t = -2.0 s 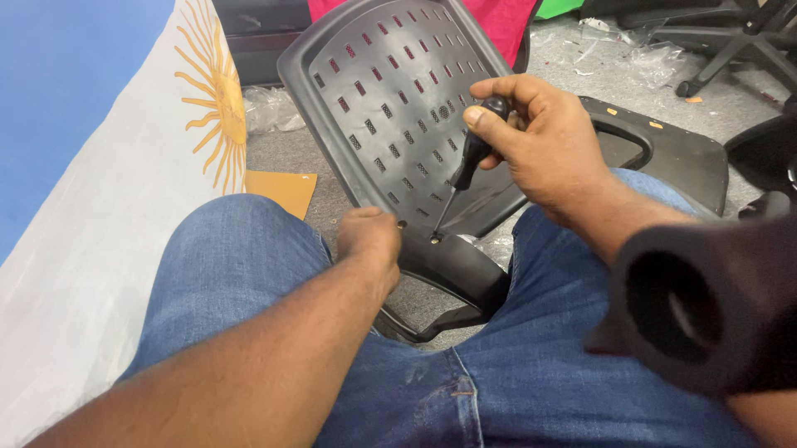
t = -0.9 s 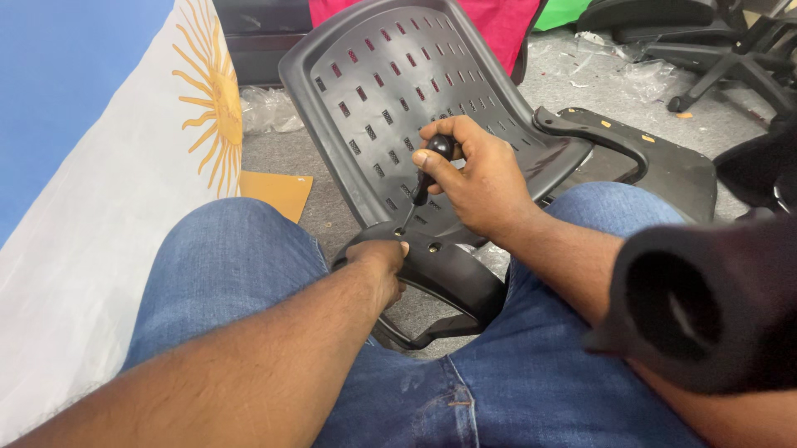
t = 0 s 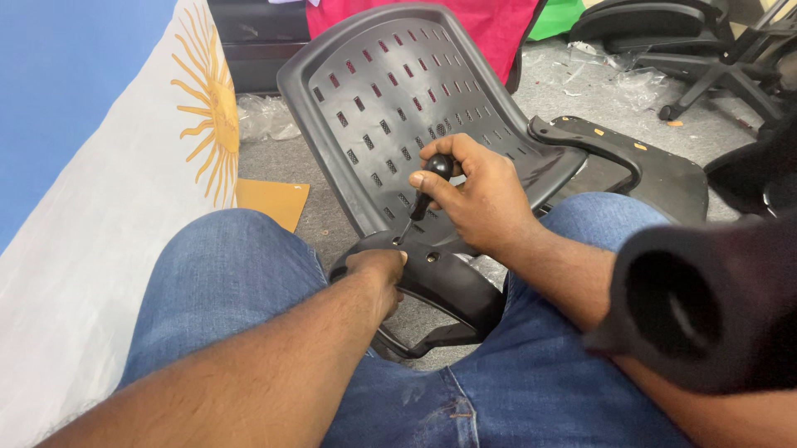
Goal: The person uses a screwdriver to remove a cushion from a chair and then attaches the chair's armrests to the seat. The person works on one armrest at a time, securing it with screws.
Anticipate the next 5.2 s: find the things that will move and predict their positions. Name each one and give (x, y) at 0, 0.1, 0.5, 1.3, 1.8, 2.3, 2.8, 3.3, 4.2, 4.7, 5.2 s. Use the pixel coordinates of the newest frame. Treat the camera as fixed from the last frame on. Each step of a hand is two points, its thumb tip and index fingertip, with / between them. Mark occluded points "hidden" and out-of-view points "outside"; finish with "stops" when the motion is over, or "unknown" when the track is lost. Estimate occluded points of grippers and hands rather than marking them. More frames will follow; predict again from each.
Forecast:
left hand: (404, 252)/(374, 267) (404, 253)/(374, 267) (404, 253)/(375, 268) (405, 254)/(374, 268) (413, 256)/(386, 273) (428, 253)/(410, 278) (426, 252)/(360, 271) (426, 251)/(354, 271) stops
right hand: (415, 177)/(425, 156) (416, 174)/(427, 155) (417, 173)/(427, 155) (418, 176)/(429, 152) (410, 180)/(447, 172) (416, 176)/(445, 168) (400, 178)/(435, 174) stops

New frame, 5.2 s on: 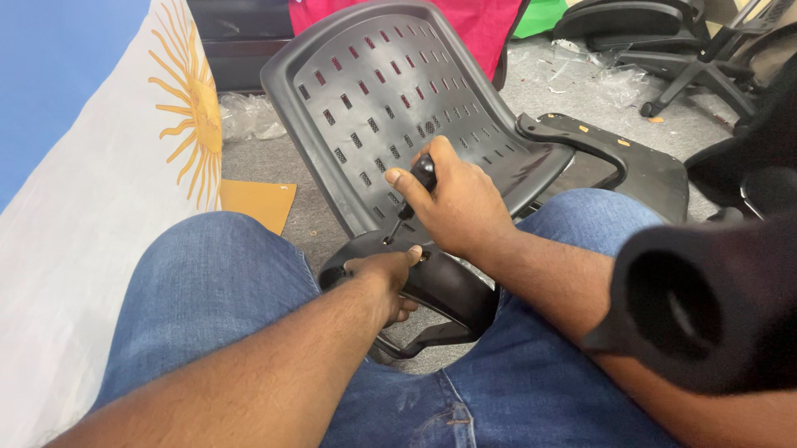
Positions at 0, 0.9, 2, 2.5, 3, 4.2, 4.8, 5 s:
left hand: (416, 249)/(343, 269) (418, 250)/(354, 273) (419, 251)/(351, 272) (418, 250)/(345, 271) (417, 249)/(345, 271) (424, 256)/(356, 277) (428, 261)/(356, 261) (424, 261)/(352, 252)
right hand: (390, 178)/(424, 172) (411, 171)/(436, 169) (406, 192)/(426, 183) (400, 167)/(434, 180) (396, 182)/(416, 173) (400, 197)/(414, 173) (392, 196)/(412, 167) (399, 215)/(403, 185)

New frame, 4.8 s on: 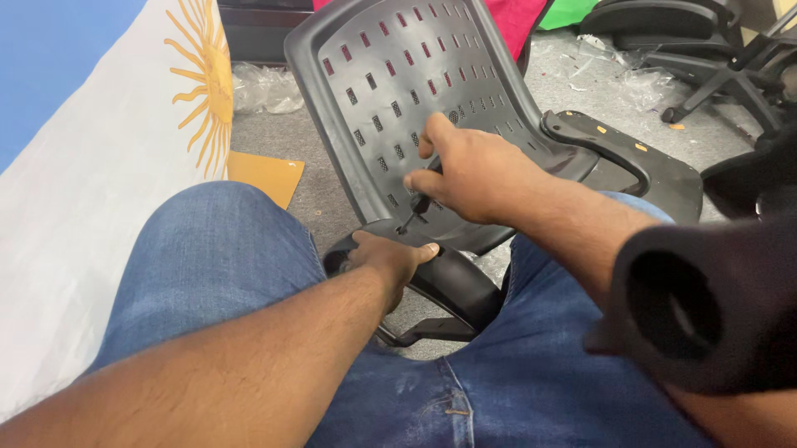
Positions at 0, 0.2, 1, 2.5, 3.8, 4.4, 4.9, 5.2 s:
black-handled screwdriver: (423, 197) (419, 193) (432, 184) (424, 179) (424, 176) (431, 169) (438, 175) (441, 176)
left hand: (438, 249)/(365, 243) (435, 249)/(361, 233) (432, 203)/(418, 182) (437, 198)/(418, 182) (436, 195)/(419, 173) (436, 193)/(416, 173) (440, 201)/(427, 176) (447, 200)/(426, 174)
right hand: (410, 179)/(433, 150) (416, 199)/(422, 168) (430, 157)/(440, 146) (428, 153)/(421, 123) (426, 156)/(420, 123) (444, 144)/(434, 118) (450, 152)/(434, 126) (447, 151)/(447, 125)

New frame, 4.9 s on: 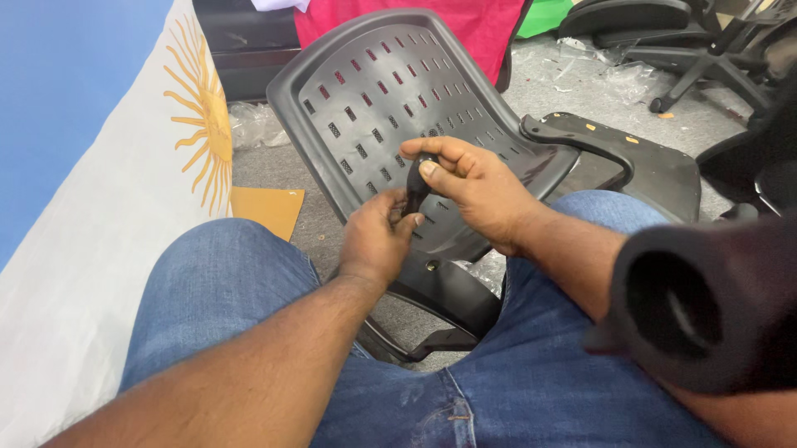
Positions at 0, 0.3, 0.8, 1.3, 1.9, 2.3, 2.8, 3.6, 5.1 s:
black-handled screwdriver: (416, 194) (419, 195) (411, 199) (399, 200) (408, 197) (408, 193) (411, 195) (406, 190) (419, 194)
left hand: (423, 218)/(409, 196) (429, 217)/(407, 194) (427, 219)/(399, 208) (423, 212)/(389, 203) (426, 214)/(399, 200) (419, 214)/(405, 191) (424, 214)/(416, 194) (430, 213)/(392, 205) (430, 213)/(408, 195)
right hand: (421, 173)/(405, 150) (419, 172)/(418, 147) (404, 180)/(419, 150) (399, 183)/(402, 153) (403, 174)/(404, 148) (411, 168)/(400, 146) (415, 167)/(399, 146) (405, 178)/(410, 149) (417, 172)/(413, 152)

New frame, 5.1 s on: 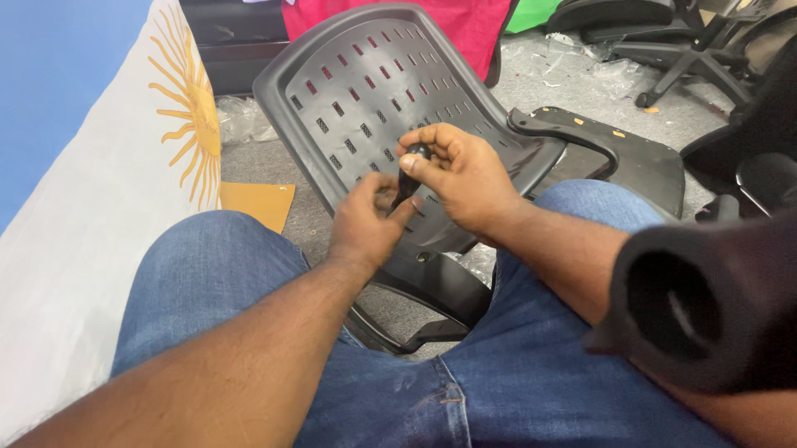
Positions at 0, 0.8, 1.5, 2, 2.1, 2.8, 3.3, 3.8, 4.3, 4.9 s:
black perforated plastic chair with armrests: (408, 142) (408, 142) (408, 142) (408, 142) (408, 142) (408, 142) (408, 142) (408, 142) (409, 137) (412, 126)
left hand: (418, 205)/(396, 187) (417, 206)/(388, 196) (412, 205)/(400, 183) (414, 206)/(398, 185) (416, 207)/(394, 189) (410, 207)/(402, 185) (418, 212)/(394, 197) (417, 225)/(387, 197) (411, 233)/(420, 257) (396, 229)/(410, 240)
right hand: (403, 163)/(399, 143) (394, 176)/(408, 149) (403, 164)/(414, 140) (408, 161)/(402, 135) (403, 164)/(405, 139) (404, 160)/(416, 141) (404, 169)/(406, 150) (400, 170)/(416, 153) (401, 168)/(420, 155) (412, 182)/(433, 155)

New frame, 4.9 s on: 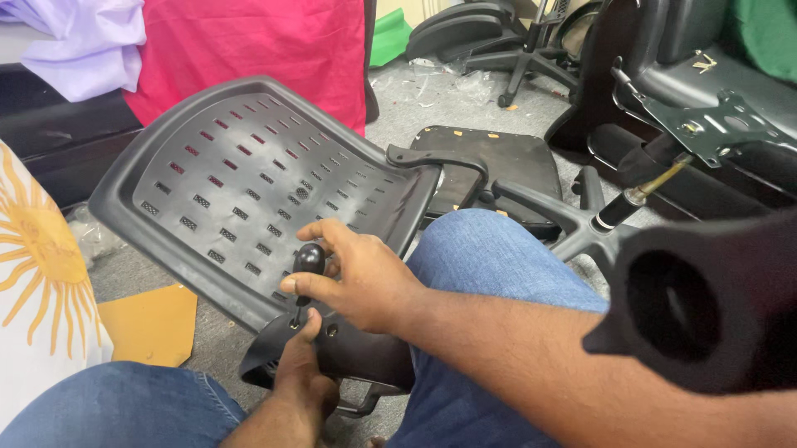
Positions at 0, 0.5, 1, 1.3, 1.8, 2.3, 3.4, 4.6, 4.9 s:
black-handled screwdriver: (304, 286) (291, 286) (289, 276) (283, 293) (289, 290) (283, 285) (256, 301) (273, 293) (275, 296)
black perforated plastic chair with armrests: (290, 209) (278, 228) (278, 230) (270, 234) (267, 236) (264, 237) (257, 245) (271, 230) (264, 235)
left hand: (309, 312)/(329, 315) (320, 313)/(330, 321) (330, 311)/(335, 327) (336, 315)/(341, 325) (330, 317)/(333, 326) (330, 314)/(337, 324) (320, 315)/(327, 341) (327, 306)/(339, 321) (315, 303)/(320, 337)
right hand: (289, 284)/(308, 244) (276, 272)/(284, 248) (265, 260)/(275, 241) (248, 282)/(267, 270) (254, 256)/(273, 263) (240, 258)/(272, 245) (235, 294)/(237, 270) (259, 292)/(268, 269) (239, 283)/(275, 250)

